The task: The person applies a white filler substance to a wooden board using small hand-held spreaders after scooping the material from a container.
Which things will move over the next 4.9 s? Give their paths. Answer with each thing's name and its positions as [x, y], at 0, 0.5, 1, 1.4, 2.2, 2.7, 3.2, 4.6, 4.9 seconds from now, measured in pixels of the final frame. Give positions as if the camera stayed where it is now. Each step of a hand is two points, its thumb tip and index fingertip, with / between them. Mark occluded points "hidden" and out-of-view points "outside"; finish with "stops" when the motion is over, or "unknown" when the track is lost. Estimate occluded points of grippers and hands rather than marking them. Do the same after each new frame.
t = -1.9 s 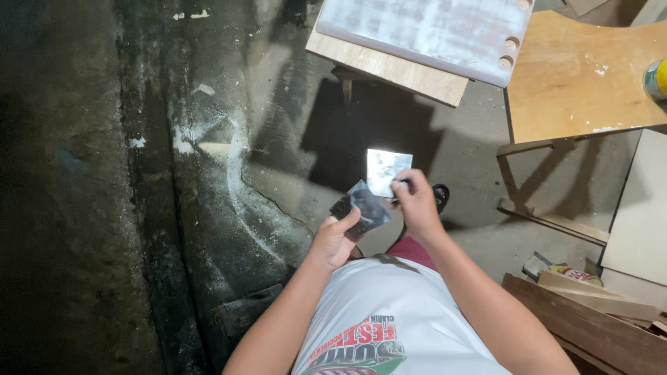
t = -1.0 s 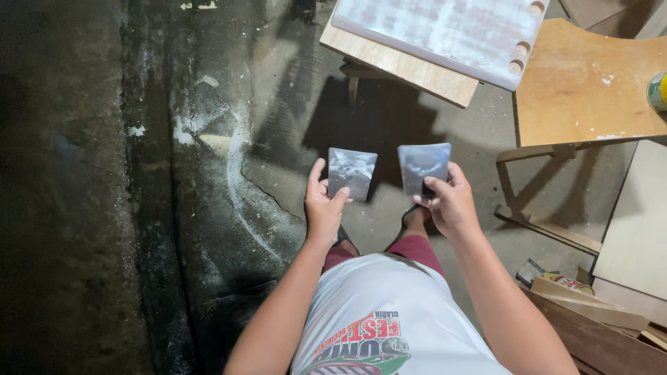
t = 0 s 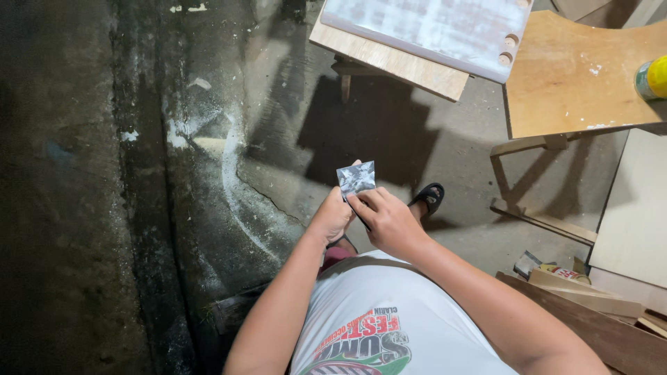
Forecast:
metal spreader with white speckled residue: [356, 179] [354, 177] [350, 180] [350, 177] [351, 180] [351, 178] [349, 180] [497, 129] [510, 112]
left hand: [376, 199]/[375, 183] [366, 196]/[375, 183] [357, 204]/[364, 187] [352, 197]/[360, 185] [349, 204]/[356, 192] [349, 191]/[352, 193] [351, 199]/[357, 192] [500, 134]/[491, 128] [513, 113]/[506, 109]
right hand: [373, 221]/[350, 198] [362, 205]/[349, 185] [360, 199]/[352, 183] [356, 200]/[345, 184] [365, 207]/[351, 191] [364, 207]/[353, 188] [365, 202]/[357, 183] [602, 66]/[592, 59] [562, 126]/[558, 129]

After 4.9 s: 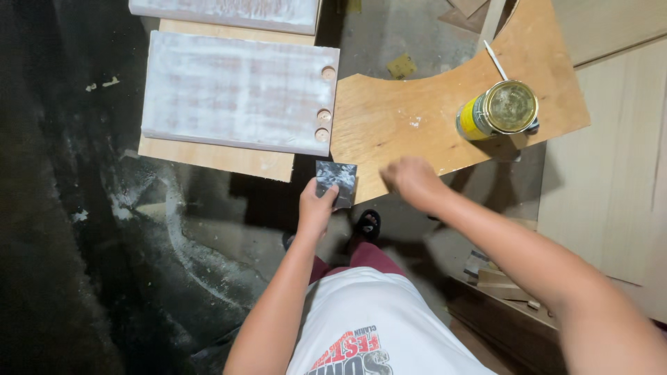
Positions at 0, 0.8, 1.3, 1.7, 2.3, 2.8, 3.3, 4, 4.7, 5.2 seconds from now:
metal spreader with white speckled residue: [337, 183] [399, 160] [400, 149] stops
left hand: [337, 186]/[334, 180] [395, 164]/[384, 171] [393, 154]/[390, 169] [394, 153]/[388, 167] [395, 154]/[385, 167] [395, 153]/[387, 167] [396, 153]/[387, 167] [395, 153]/[388, 169] [392, 154]/[388, 168] [392, 159]/[388, 164]
right hand: [394, 182]/[393, 185] [412, 189]/[405, 171] [413, 171]/[412, 165] [413, 171]/[413, 172] [413, 173]/[411, 172] [413, 169]/[411, 168] [413, 161]/[409, 163] [410, 148]/[407, 151] [415, 160]/[412, 162] [414, 158]/[415, 152]

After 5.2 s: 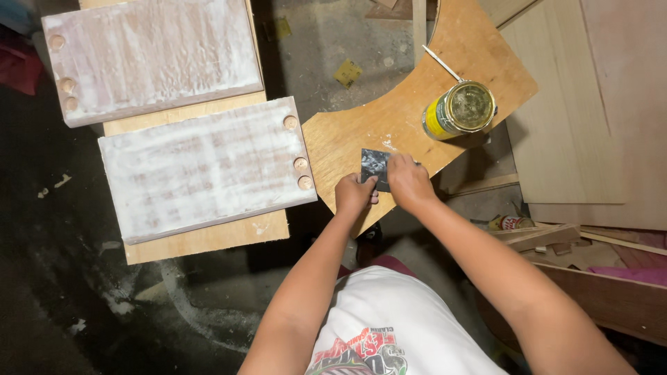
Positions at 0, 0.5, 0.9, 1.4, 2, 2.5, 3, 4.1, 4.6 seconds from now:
left hand: [375, 181]/[373, 186] [366, 175]/[356, 179] stops
right hand: [395, 172]/[394, 166] [400, 193]/[391, 187] [389, 185]/[387, 186] [387, 173]/[386, 176] [386, 176]/[382, 176] [385, 169]/[384, 173] [386, 164]/[383, 166] [384, 166]/[381, 167] [385, 160]/[383, 162]

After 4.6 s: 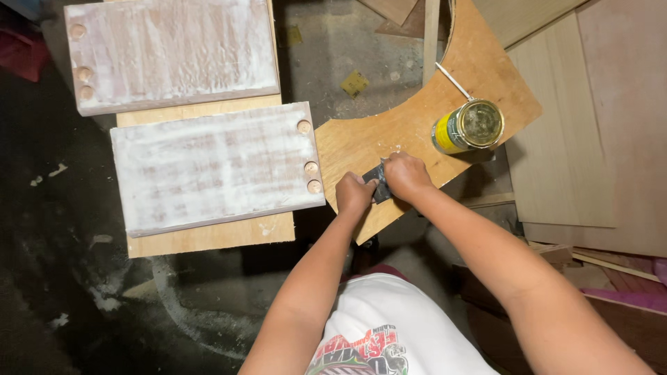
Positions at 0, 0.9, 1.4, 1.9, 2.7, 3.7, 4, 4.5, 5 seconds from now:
metal spreader with white speckled residue: [377, 182] [377, 183] [379, 181] [378, 181] [361, 217] [350, 201] [362, 193] [394, 206] [389, 223]
metal spreader with a white streak: hidden hidden hidden hidden [365, 118] [406, 173] [421, 207] [443, 200] [430, 204]
left hand: [375, 183]/[365, 186] [375, 184]/[364, 187] [374, 183]/[363, 186] [373, 182]/[364, 185] [350, 222]/[345, 222] [342, 211]/[338, 205] [352, 202]/[352, 192] [384, 214]/[384, 204] [376, 215]/[375, 213]
right hand: [392, 170]/[390, 172] [396, 175]/[394, 177] [397, 173]/[395, 176] [396, 176]/[395, 178] [377, 119]/[372, 120] [417, 173]/[407, 169] [428, 209]/[428, 193] [450, 201]/[453, 200] [435, 204]/[437, 197]

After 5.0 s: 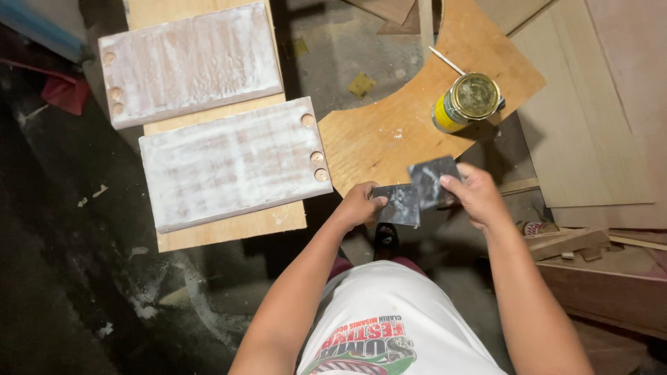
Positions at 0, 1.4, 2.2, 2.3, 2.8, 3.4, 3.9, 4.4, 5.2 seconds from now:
metal spreader with white speckled residue: [396, 204] [378, 187] [373, 181] [358, 175] [395, 170] [380, 177] [362, 179] [366, 181] [373, 178]
metal spreader with a white streak: [435, 181] [406, 165] [408, 157] [417, 159] [375, 157] [358, 164] [341, 169] [344, 170] [353, 162]
yellow can of filler: [463, 104] [463, 104] [463, 104] [463, 104] [463, 104] [452, 108] [402, 134] [405, 134] [415, 130]
round metal can lid: [475, 95] [475, 95] [475, 95] [475, 95] [475, 95] [460, 97] [407, 129] [411, 126] [446, 125]
left hand: [383, 198]/[383, 197] [372, 186]/[368, 191] [362, 186]/[358, 185] [354, 179]/[348, 179] [381, 178]/[379, 178] [369, 180]/[369, 181] [352, 185]/[353, 187] [355, 187]/[356, 190] [361, 179]/[360, 181]
right hand: [439, 180]/[441, 174] [418, 162]/[422, 160] [419, 154]/[433, 160] [424, 154]/[429, 157] [427, 173]/[417, 173] [448, 122]/[453, 80] [412, 156]/[395, 116] [410, 157]/[404, 108] [466, 89]/[470, 95]

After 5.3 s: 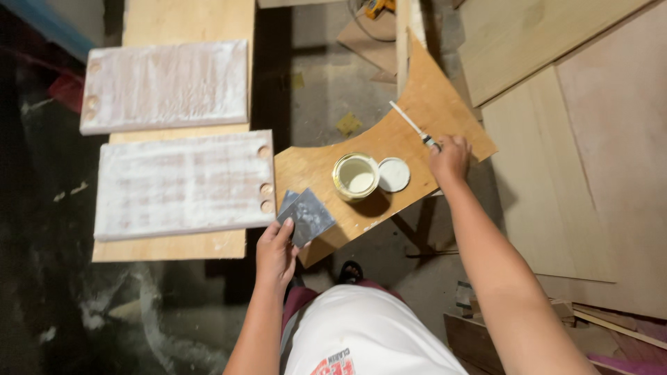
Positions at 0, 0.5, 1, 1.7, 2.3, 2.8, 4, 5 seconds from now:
metal spreader with white speckled residue: [306, 217] [303, 206] [299, 202] [301, 202] [305, 192] [310, 179] [334, 186] [340, 189]
metal spreader with a white streak: [289, 199] [284, 193] [278, 187] [280, 190] [284, 178] [291, 158] [320, 159] [328, 162]
screwdriver with green and black handle: [424, 136] [431, 126] [380, 171] [378, 165] [409, 170] [436, 154] [406, 190] [404, 192]
left hand: [293, 217]/[295, 218] [293, 213]/[290, 209] [290, 208]/[285, 206] [291, 207]/[286, 205] [294, 198]/[290, 188] [298, 181]/[306, 178] [326, 188]/[326, 177] [330, 190]/[331, 181]
right hand: [432, 147]/[439, 141] [450, 143]/[451, 129] [394, 171]/[389, 155] [384, 155]/[387, 154] [429, 160]/[432, 165] [466, 144]/[464, 149] [433, 186]/[431, 179] [423, 199]/[414, 185]

